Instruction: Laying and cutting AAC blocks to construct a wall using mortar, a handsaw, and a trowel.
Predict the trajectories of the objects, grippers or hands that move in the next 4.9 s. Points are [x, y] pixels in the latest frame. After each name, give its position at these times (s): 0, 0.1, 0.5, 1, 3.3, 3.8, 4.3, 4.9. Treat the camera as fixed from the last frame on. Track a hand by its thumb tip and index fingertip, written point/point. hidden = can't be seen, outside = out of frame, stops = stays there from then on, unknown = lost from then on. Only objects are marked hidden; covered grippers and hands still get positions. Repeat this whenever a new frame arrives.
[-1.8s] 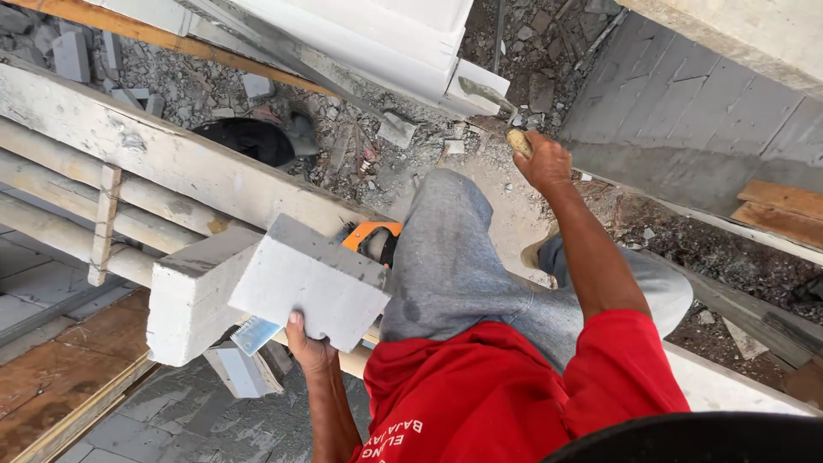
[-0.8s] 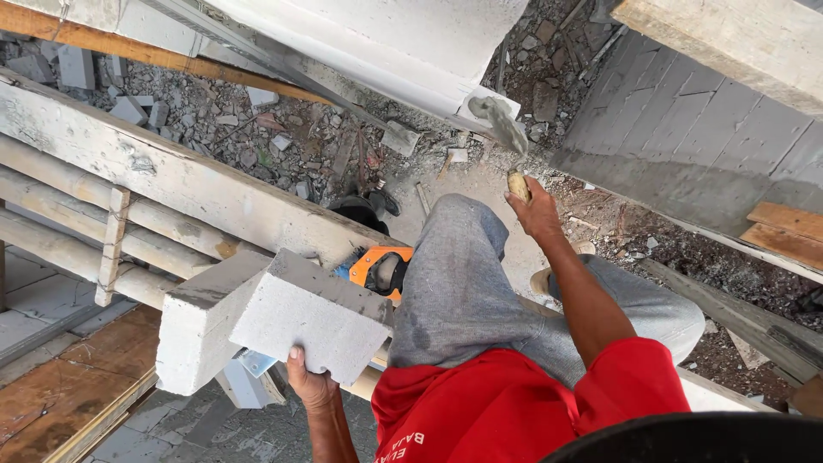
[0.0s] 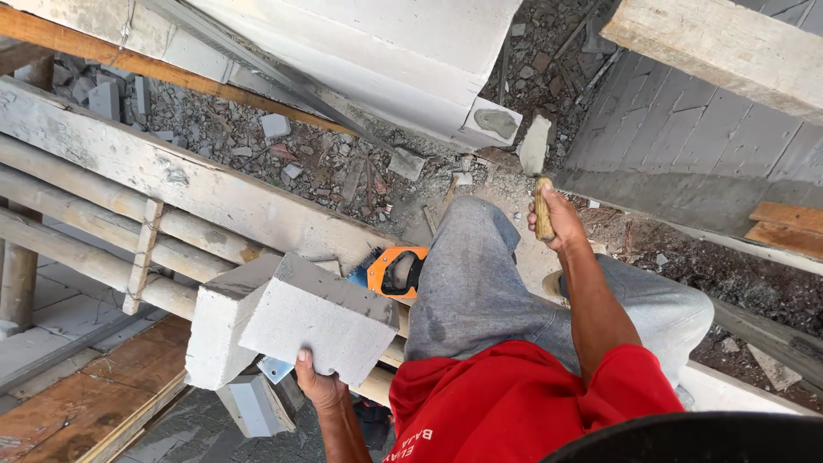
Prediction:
white rectangular AAC block: [319, 319] [318, 319] [307, 320] [304, 321] [585, 275] [678, 331] [726, 331] [647, 295]
trowel with wooden handle: [538, 175] [530, 170] [488, 130] [474, 182] hidden hidden hidden hidden
left hand: [305, 353]/[308, 328] [304, 352]/[308, 327] [294, 358]/[297, 326] [287, 358]/[290, 325] [531, 306]/[520, 267] [653, 355]/[607, 285] [661, 346]/[640, 270] [595, 302]/[577, 230]
right hand: [541, 185]/[531, 193] [539, 178]/[521, 186] [507, 141]/[475, 142] [486, 192]/[463, 198] unknown

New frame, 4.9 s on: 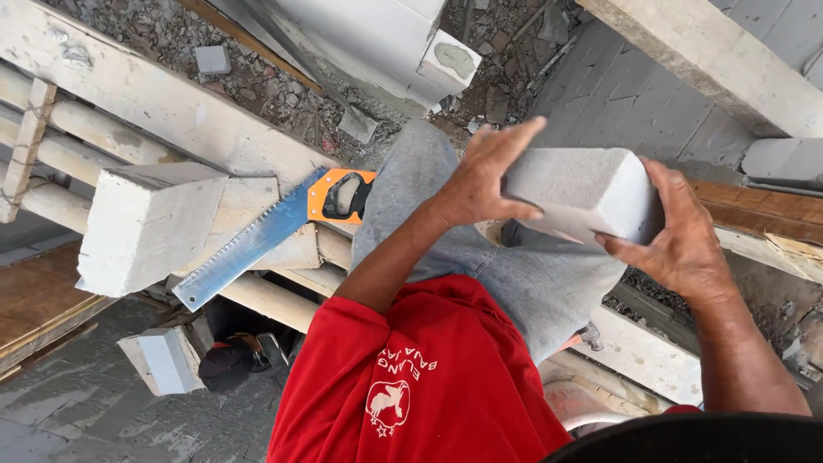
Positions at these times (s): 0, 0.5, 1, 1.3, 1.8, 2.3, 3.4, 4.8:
white rectangular AAC block: [585, 193] [481, 51] [456, 29] [458, 32] [455, 30] [455, 31] [509, 6] [483, 64]
claw hammer with orange handle: [579, 338] [579, 338] [579, 338] [579, 338] [579, 338] [579, 338] [579, 338] [588, 207]
left hand: [533, 212]/[526, 127] [442, 154]/[402, 114] [441, 149]/[404, 115] [442, 150]/[407, 119] [441, 150]/[407, 119] [441, 152]/[408, 122] [457, 126]/[440, 89] [468, 49]/[413, 59]
right hand: [598, 244]/[634, 157] [494, 85]/[517, 17] [467, 61]/outside [466, 65]/outside [461, 65]/outside [460, 69]/[473, 1] [648, 386]/[660, 379] [570, 221]/[570, 217]

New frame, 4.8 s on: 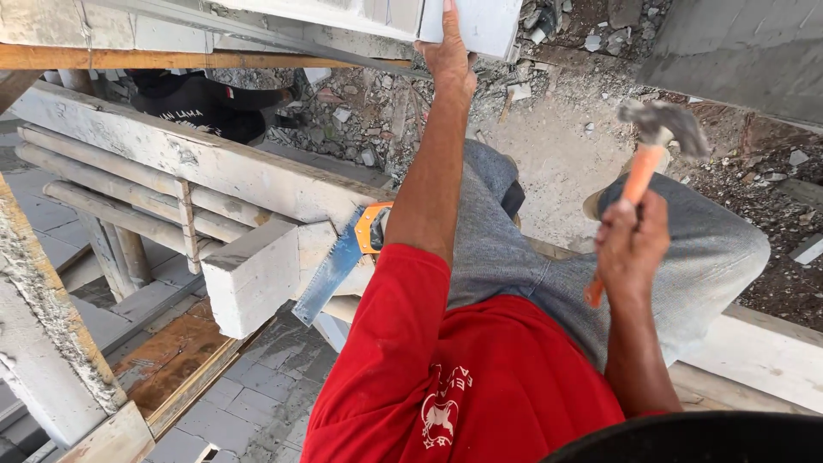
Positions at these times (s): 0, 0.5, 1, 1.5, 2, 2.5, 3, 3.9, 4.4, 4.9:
white rectangular AAC block: [473, 23] [467, 25] [472, 22] [459, 35] [436, 31] [435, 33] [437, 36] [440, 27] [445, 37] outside
claw hammer with orange handle: [637, 186] [516, 67] [516, 110] [537, 124] [556, 181] [492, 102] [506, 102] [497, 106] [537, 129] [702, 334]
left hand: [453, 11]/[412, 39] [450, 13]/[426, 22] [452, 13]/[424, 26] [432, 23]/[414, 33] [402, 13]/[397, 29] [402, 14]/[406, 30] [413, 19]/[413, 36] [422, 8]/[417, 22] [424, 18]/[415, 32] [392, 1]/[387, 16]
right hand: [622, 202]/[624, 195] [520, 98]/[523, 84] [529, 99]/[519, 101] [540, 115]/[535, 116] [557, 177]/[557, 173] [495, 105]/[497, 92] [501, 104]/[506, 87] [505, 97]/[501, 94] [535, 126]/[532, 118] [666, 328]/[679, 333]

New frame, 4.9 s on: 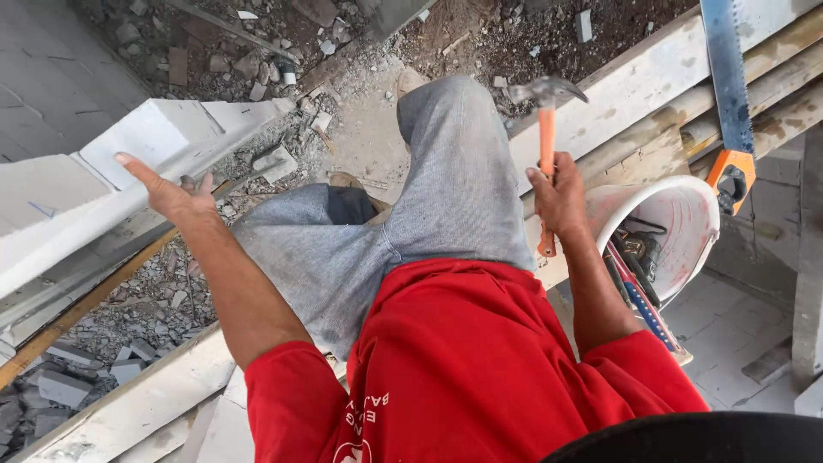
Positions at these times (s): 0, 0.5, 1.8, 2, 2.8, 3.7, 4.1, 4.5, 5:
white AAC block with rough end: [229, 424] [229, 424] [256, 440] [249, 434] [258, 443] [212, 424] [196, 420] [170, 401] [169, 388]
claw hammer with orange handle: [547, 154] [581, 147] hidden hidden hidden hidden hidden hidden hidden
handsaw with orange handle and blue blade: [276, 366] [276, 366] [304, 380] [298, 425] [188, 375] [202, 351] [173, 398] outside outside
left hand: [132, 160]/[154, 172] [209, 312]/[186, 307] [271, 429]/outside [267, 427]/outside outside [233, 440]/[163, 451] [217, 427]/[173, 460] [187, 405]/[148, 442] [197, 393]/[141, 442]
right hand: [525, 173]/[537, 168] [555, 169]/[568, 165] [312, 306]/[301, 319] [310, 350]/[290, 365] [292, 298]/[288, 282] [341, 293]/[343, 277] [343, 339]/[344, 329] [305, 413]/[304, 395] [300, 414]/[301, 394]

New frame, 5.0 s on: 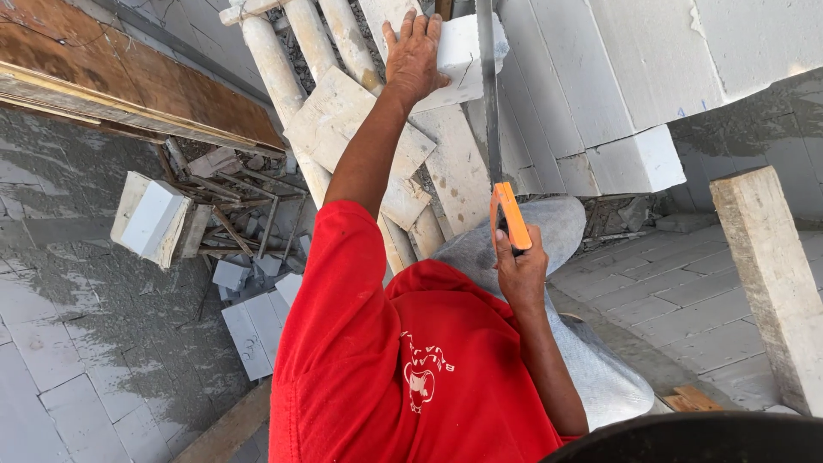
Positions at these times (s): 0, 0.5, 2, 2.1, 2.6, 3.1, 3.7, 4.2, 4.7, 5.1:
handsaw with orange handle and blue blade: [494, 135] [481, 131] [470, 133] [470, 131] [467, 110] [469, 109] [482, 149] [487, 159] [490, 170] [486, 141]
right hand: [498, 232]/[505, 234] [491, 234]/[500, 240] [475, 240]/[485, 239] [474, 239]/[484, 241] [467, 200]/[480, 205] [472, 196]/[486, 201] [484, 236]/[498, 237] [491, 247]/[505, 249] [492, 249]/[505, 251] [487, 226]/[502, 225]

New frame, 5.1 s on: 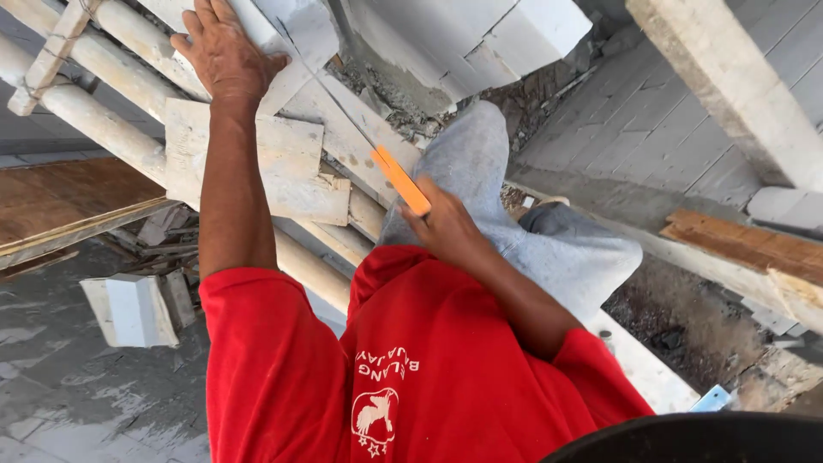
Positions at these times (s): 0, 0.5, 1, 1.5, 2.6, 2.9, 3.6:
white AAC block with rough end: [280, 41] [283, 45] [286, 48] [292, 46] [283, 51] [285, 49] [293, 51]
handsaw with orange handle and blue blade: [354, 122] [359, 133] [376, 148] [376, 140] [364, 135] [350, 122] [369, 129]
left hand: [288, 60]/outside [289, 68]/[218, 3] [290, 65]/[225, 3] [298, 61]/[248, 11] [290, 66]/[241, 17] [294, 70]/[234, 9] [296, 66]/[250, 17]
right hand: [403, 209]/[420, 198] [414, 226]/[425, 216] [416, 225]/[428, 213] [428, 228]/[440, 221] [413, 208]/[427, 201] [396, 200]/[411, 189] [407, 204]/[423, 198]

